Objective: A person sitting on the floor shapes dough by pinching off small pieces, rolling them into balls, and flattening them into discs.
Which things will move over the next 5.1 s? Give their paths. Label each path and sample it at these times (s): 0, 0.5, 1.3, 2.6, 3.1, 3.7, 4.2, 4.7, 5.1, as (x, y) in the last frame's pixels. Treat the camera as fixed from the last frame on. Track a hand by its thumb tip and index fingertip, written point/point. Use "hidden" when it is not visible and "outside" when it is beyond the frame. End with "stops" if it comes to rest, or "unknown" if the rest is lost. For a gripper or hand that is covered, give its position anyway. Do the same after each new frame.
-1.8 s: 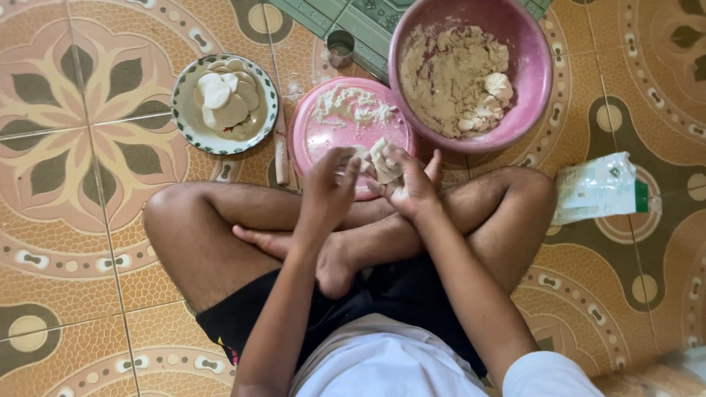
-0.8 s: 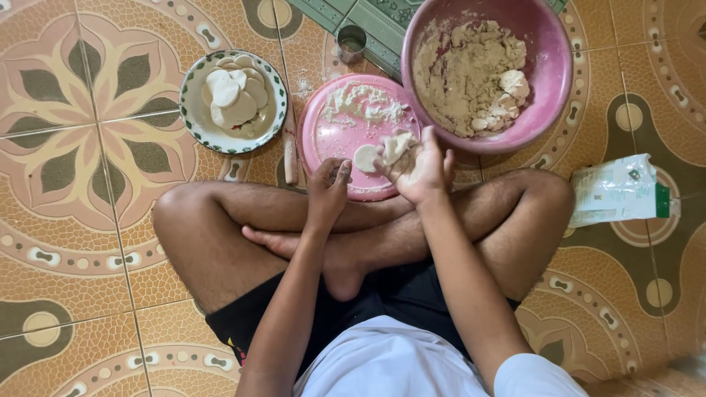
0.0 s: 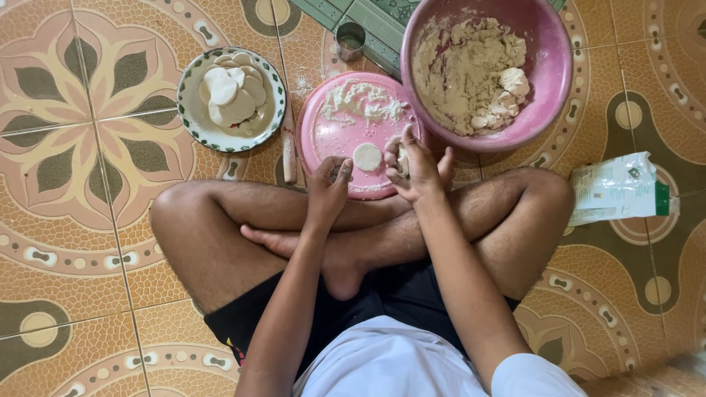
lump of white dough: (404, 160) (401, 153) (406, 163) (414, 160) (408, 161) (417, 162) (396, 143) (380, 151) (408, 148)
left hand: (350, 162)/(354, 162) (351, 162)/(355, 163) (356, 166)/(356, 166) (355, 166)/(358, 170) (356, 167)/(358, 172) (355, 166)/(358, 171) (350, 162)/(354, 166) (389, 163)/(386, 157) (422, 155)/(419, 152)
right hand: (417, 125)/(437, 146) (425, 124)/(438, 138) (436, 120)/(423, 149) (438, 125)/(419, 136) (430, 126)/(416, 136) (451, 125)/(427, 154) (417, 133)/(415, 142) (393, 148)/(395, 138) (416, 148)/(420, 139)

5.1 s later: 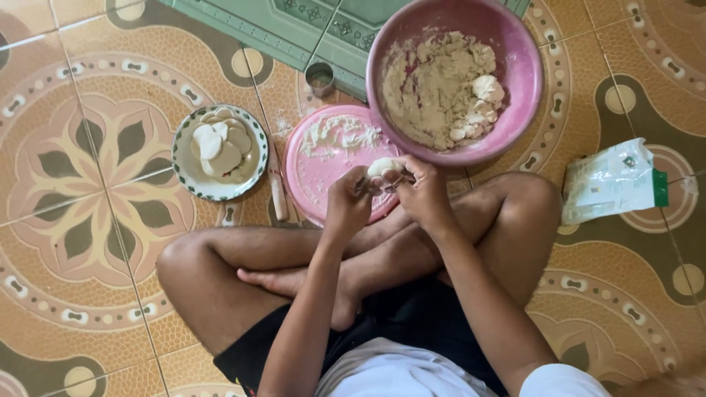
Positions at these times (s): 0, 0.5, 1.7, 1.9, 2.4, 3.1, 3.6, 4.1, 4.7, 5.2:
lump of white dough: (383, 169) (432, 123) (455, 138) (470, 133) stops
left hand: (384, 181)/(382, 178) (444, 135)/(437, 118) (447, 138)/(444, 121) (391, 140)/(389, 124) (324, 203)/(321, 194) (330, 207)/(328, 198) (337, 201)/(336, 188) (340, 198)/(337, 191) stops
right hand: (378, 174)/(381, 165) (453, 120)/(453, 115) (455, 119)/(459, 110) (412, 135)/(411, 129) (347, 204)/(341, 178) (347, 189)/(349, 178) (353, 193)/(352, 181) (358, 192)/(358, 184) (360, 190)/(362, 185) (363, 192)/(364, 191)

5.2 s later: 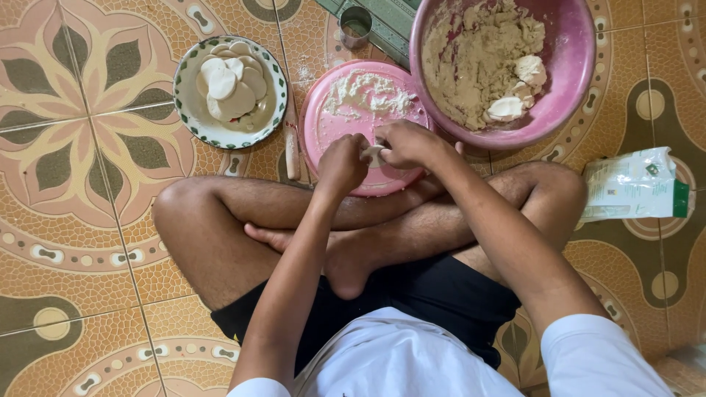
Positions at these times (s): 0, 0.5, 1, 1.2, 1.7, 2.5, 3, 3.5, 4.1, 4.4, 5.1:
flat round dough disc: (374, 156) (374, 156) (374, 156) (375, 156) (374, 156) (373, 138) (359, 137) (348, 137) (269, 125) (208, 89) (206, 58)
left hand: (366, 161)/(365, 152) (365, 161)/(366, 154) (366, 164)/(366, 155) (364, 163)/(366, 155) (366, 159)/(370, 151) (372, 147)/(362, 120) (371, 148)/(354, 114) (342, 142)/(330, 116) (269, 129)/(256, 114) (213, 94)/(192, 75) (209, 87)/(203, 78)
right hand: (389, 155)/(389, 154) (387, 158)/(385, 153) (387, 159)/(384, 153) (389, 162)/(384, 155) (385, 161)/(386, 159) (379, 141)/(382, 137) (362, 136)/(369, 143) (359, 130)/(362, 132) (282, 124)/(289, 122) (226, 89)/(229, 88) (299, 112)/(304, 116)

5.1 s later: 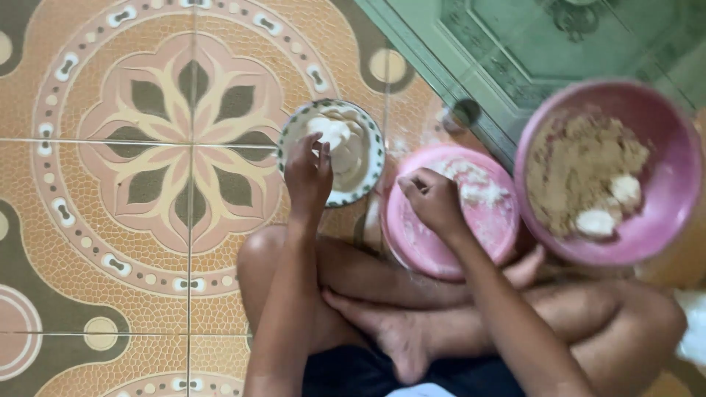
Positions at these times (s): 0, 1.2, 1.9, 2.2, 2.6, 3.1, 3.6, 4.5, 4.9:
lump of white dough: (595, 223) (595, 223) (595, 223) (595, 223) (595, 223) (595, 223) (604, 188) (613, 189) (628, 185)
left hand: (327, 145)/(323, 135) (445, 226)/(451, 219) (438, 228)/(443, 209) (438, 228)/(445, 213) (485, 219)/(492, 204) (579, 188)/(586, 170) (567, 185)/(565, 168) (586, 194)/(575, 190) (604, 191)/(589, 190)
right hand: (404, 183)/(406, 187) (467, 255)/(481, 228) (474, 261)/(485, 262) (444, 240)/(455, 234) (505, 224)/(507, 221) (627, 187)/(635, 173) (584, 194)/(587, 191) (595, 197)/(599, 199) (589, 196)/(592, 198)

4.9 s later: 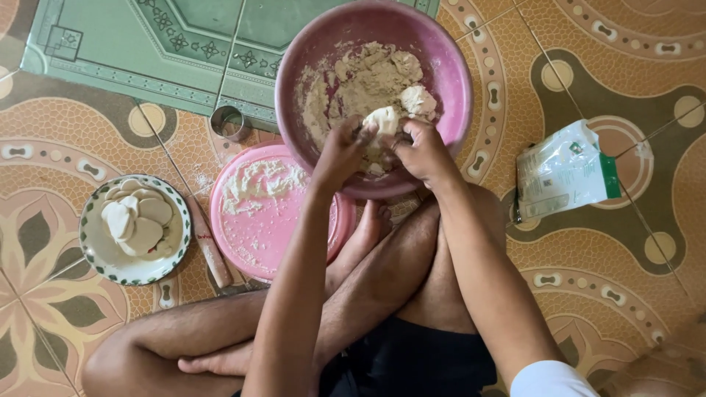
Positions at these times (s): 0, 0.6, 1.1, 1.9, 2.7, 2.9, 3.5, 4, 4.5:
lump of white dough: (382, 121) (384, 124) (374, 125) (321, 117) (318, 116) (320, 118) (321, 119) (317, 116) (323, 113)
left hand: (379, 133)/(374, 138) (383, 142)/(376, 147) (380, 132)/(374, 140) (335, 118)/(335, 120) (330, 116)/(330, 115) (331, 117)/(332, 115) (331, 117)/(333, 116) (331, 117)/(333, 118) (334, 113)/(331, 111)
right hand: (382, 141)/(387, 140) (384, 133)/(390, 127) (382, 121)/(386, 107) (374, 153)/(371, 136) (367, 159)/(370, 150) (372, 158)/(369, 149) (376, 167)/(377, 166) (362, 164)/(370, 161) (369, 119)/(369, 124)

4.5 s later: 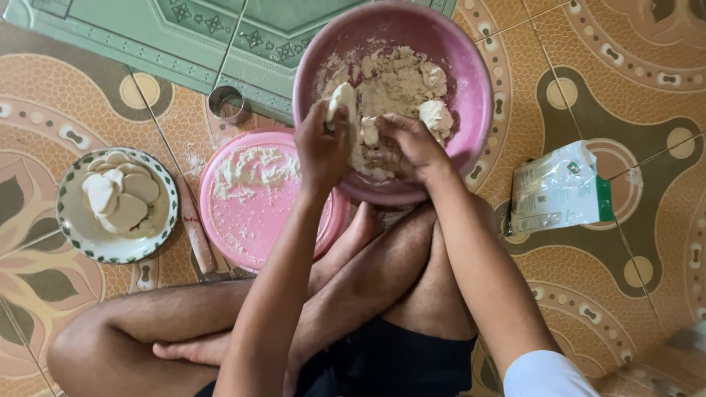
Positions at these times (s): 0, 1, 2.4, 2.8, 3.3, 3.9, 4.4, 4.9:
lump of white dough: (342, 106) (371, 120) (399, 136) (409, 138) (396, 124) (398, 123) (403, 135) (365, 174)
small pinch of dough: (370, 130) (384, 125) hidden hidden hidden hidden hidden hidden
left hand: (347, 107)/(344, 104) (379, 132)/(379, 131) (402, 140)/(385, 121) (378, 124)/(352, 96) (363, 130)/(352, 109) (361, 129)/(355, 117) (369, 131)/(361, 118) (310, 198)/(306, 183)
right hand: (380, 118)/(379, 123) (376, 134)/(382, 127) (420, 97)/(381, 93) (421, 99)/(399, 132) (418, 87)/(393, 100) (415, 83)/(389, 104) (428, 79)/(399, 124) (370, 133)/(351, 141)

